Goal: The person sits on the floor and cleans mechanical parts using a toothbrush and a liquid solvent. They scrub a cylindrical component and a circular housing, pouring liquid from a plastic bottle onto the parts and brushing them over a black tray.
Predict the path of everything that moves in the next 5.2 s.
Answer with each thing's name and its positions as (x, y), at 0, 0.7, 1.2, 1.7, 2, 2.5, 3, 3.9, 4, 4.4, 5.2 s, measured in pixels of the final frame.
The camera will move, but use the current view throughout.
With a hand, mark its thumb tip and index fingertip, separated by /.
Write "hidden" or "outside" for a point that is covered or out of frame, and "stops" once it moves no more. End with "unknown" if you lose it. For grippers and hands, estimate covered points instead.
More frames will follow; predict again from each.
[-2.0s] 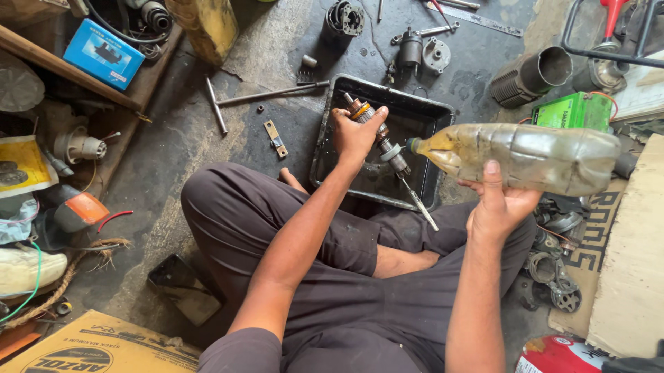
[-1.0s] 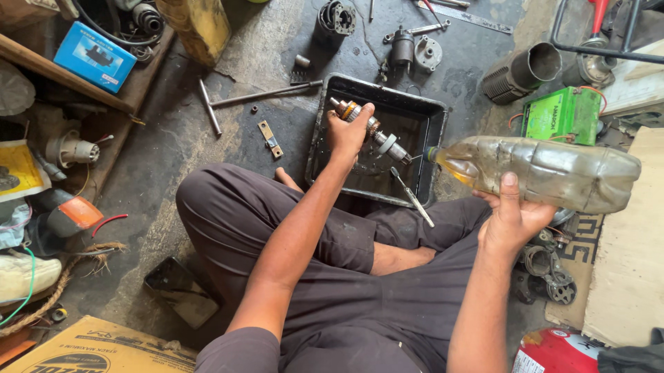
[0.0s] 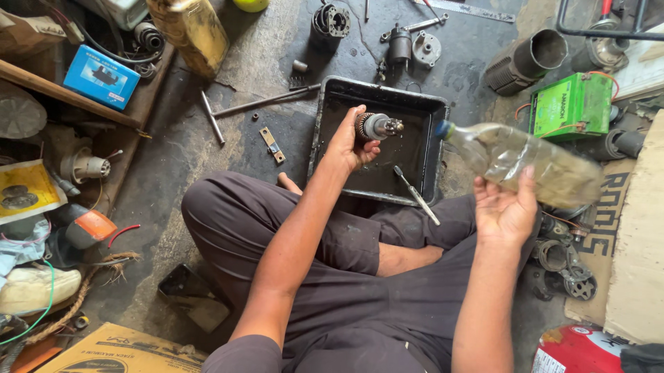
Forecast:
metal motor armature with gear shaft: (373, 126) (375, 130) (371, 118) (391, 132) (393, 133) (389, 116) outside (375, 30) stops
clear plastic bottle with blue cap: (521, 164) (536, 151) (546, 152) (556, 144) (553, 151) (497, 155) (505, 150) (510, 129) (502, 119) (509, 116) (508, 126)
round metal end-cap housing: (427, 49) (427, 49) (427, 49) (427, 49) (427, 49) (427, 49) (427, 49) (427, 49) (426, 60) (458, 39) (364, 144)
white toothbrush: (417, 196) (417, 196) (417, 196) (417, 196) (417, 196) (417, 196) (417, 196) (417, 196) (417, 196) (417, 196) (415, 175)
left hand: (361, 104)/(371, 122) (364, 110)/(376, 127) (390, 122)/(361, 108) (402, 144)/(391, 118) (403, 147)/(395, 117) (407, 133)/(398, 94) (391, 19)/outside (418, 78)/(435, 48) (411, 74)/(432, 53) (456, 63)/(447, 24) (354, 162)/(370, 125)
right hand: (534, 170)/(520, 160) (508, 156)/(552, 137) (517, 161)/(580, 147) (536, 153)/(599, 141) (531, 160)/(586, 146) (515, 161)/(482, 150) (507, 160)/(460, 154) (502, 144)/(460, 138) (500, 133)/(453, 129) (517, 134)/(469, 129) (424, 185)/(425, 178)

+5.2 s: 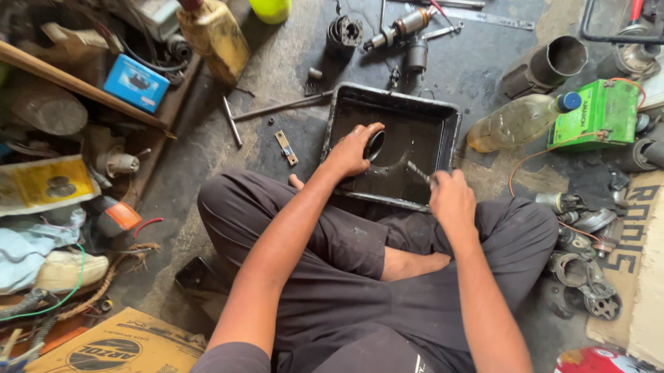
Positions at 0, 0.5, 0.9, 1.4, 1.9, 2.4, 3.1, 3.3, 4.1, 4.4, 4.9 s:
round metal end-cap housing: (372, 144) (370, 146) (373, 144) (374, 145) (377, 141) (367, 147) (375, 157) (378, 146) (380, 142) (377, 131) (379, 145)
white toothbrush: (423, 175) (406, 160) (395, 153) (398, 157) (387, 168) (408, 167) (394, 166) (387, 175) (396, 168) (405, 157) (401, 154)
left hand: (365, 162)/(380, 126) (368, 166)/(379, 124) (369, 165)/(383, 129) (370, 167)/(383, 131) (371, 165)/(385, 129) (364, 165)/(365, 127) (365, 173)/(385, 141) (369, 155)/(390, 128) (378, 158)/(389, 119) (371, 153)/(377, 112) (373, 166)/(385, 127)
right hand: (431, 185)/(433, 178) (412, 166)/(409, 161) (407, 163)/(403, 157) (405, 166)/(400, 159) (394, 169)/(394, 166) (413, 172)/(413, 167) (397, 173)/(395, 170) (399, 186)/(396, 184) (405, 174)/(402, 166) (414, 165)/(415, 158) (413, 164)/(411, 158)

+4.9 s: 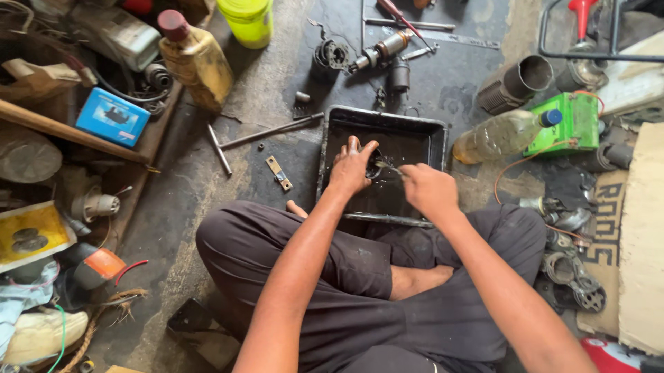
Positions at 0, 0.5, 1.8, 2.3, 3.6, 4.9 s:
round metal end-cap housing: (371, 162) (373, 163) (374, 162) (393, 168) (399, 177) (376, 157)
white toothbrush: (394, 169) (395, 166) (393, 176) (412, 176) (417, 193) hidden
left hand: (366, 182)/(375, 143) (364, 181)/(381, 146) (379, 183)/(374, 147) (393, 188)/(398, 150) (400, 201)/(406, 157) (362, 134)/(384, 146)
right hand: (407, 178)/(404, 171) (403, 176)/(400, 172) (402, 184)/(400, 176) (422, 185)/(419, 176) (424, 200)/(421, 190) unknown

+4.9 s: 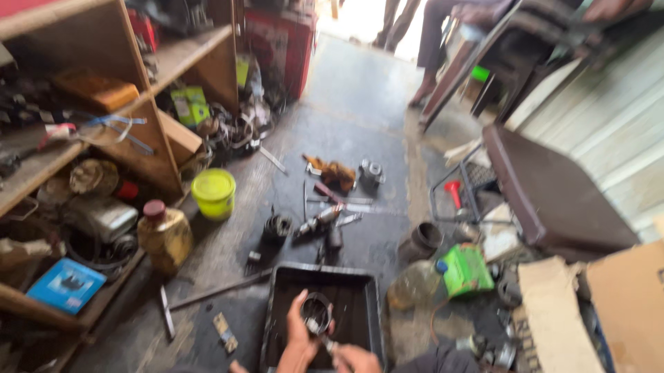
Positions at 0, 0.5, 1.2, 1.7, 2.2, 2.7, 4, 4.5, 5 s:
white toothbrush: hidden (324, 322) (327, 330) (329, 328) (321, 327) (324, 341) (312, 342) (312, 347) (315, 351)
left hand: (303, 291)/(323, 301) (301, 293)/(322, 294) (304, 297)/(328, 298) (307, 298)/(330, 298) (301, 296)/(323, 295) (296, 298)/(313, 290) (299, 302)/(314, 293) (303, 306)/(317, 298) (305, 307)/(320, 299)

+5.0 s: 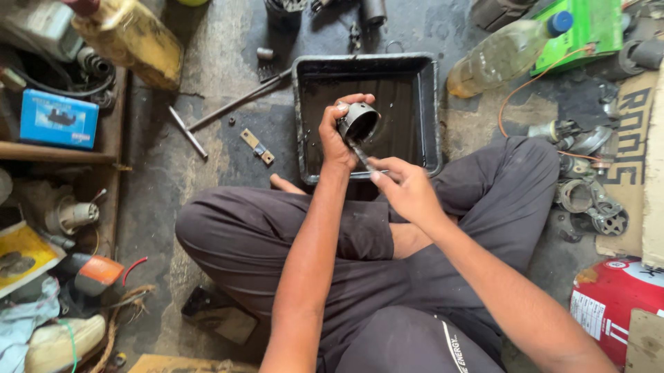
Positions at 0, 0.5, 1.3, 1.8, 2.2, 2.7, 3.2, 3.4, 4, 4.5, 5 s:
round metal end-cap housing: (360, 122) (364, 119) (346, 106) (357, 111) (352, 111) (352, 112) (355, 112) (357, 111) (355, 101) (351, 117) (355, 117)
white toothbrush: (363, 159) (363, 150) (404, 118) (371, 134) (361, 147) (359, 145) (356, 147) (373, 140) (385, 129) (370, 136) (373, 138)
left hand: (345, 108)/(363, 96) (347, 105)/(363, 96) (318, 90)/(337, 90) (341, 93)/(348, 94) (337, 96)/(354, 93) (337, 97)/(356, 94) (338, 98)/(358, 95) (335, 90)/(351, 92) (326, 90)/(348, 86) (334, 95)/(337, 100) (332, 94)/(337, 104)
right hand: (376, 173)/(371, 160) (378, 162)/(369, 155) (402, 131)/(400, 119) (387, 161)/(380, 141) (371, 160)/(367, 143) (370, 156)/(366, 141) (369, 156)/(362, 144) (373, 157)/(371, 144) (388, 137)/(386, 126) (379, 160)/(375, 143) (378, 162)/(374, 145)

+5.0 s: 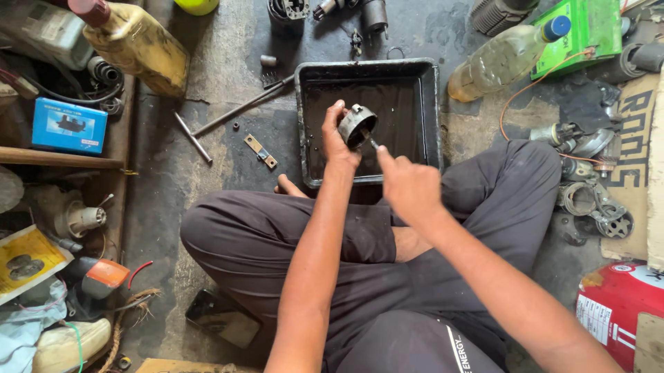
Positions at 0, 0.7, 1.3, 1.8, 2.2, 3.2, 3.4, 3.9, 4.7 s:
round metal end-cap housing: (357, 125) (357, 127) (353, 121) (359, 102) (360, 127) (361, 125) (366, 127) (360, 130) (349, 120)
white toothbrush: (375, 146) (370, 166) (386, 137) (409, 127) (392, 143) (363, 155) (377, 152) (370, 160) (410, 123)
left hand: (335, 103)/(339, 112) (332, 108)/(340, 115) (328, 99)/(359, 105) (336, 101)/(355, 105) (336, 99)/(360, 104) (336, 103)/(364, 109) (340, 101)/(364, 109) (339, 103)/(368, 114) (320, 100)/(354, 105)
right hand: (380, 170)/(376, 153) (362, 172)/(361, 161) (392, 146)/(392, 136) (415, 144)/(416, 128) (397, 155)/(395, 141) (377, 168)/(370, 159) (381, 171)/(379, 157) (379, 171)/(374, 160) (411, 138)/(409, 127)

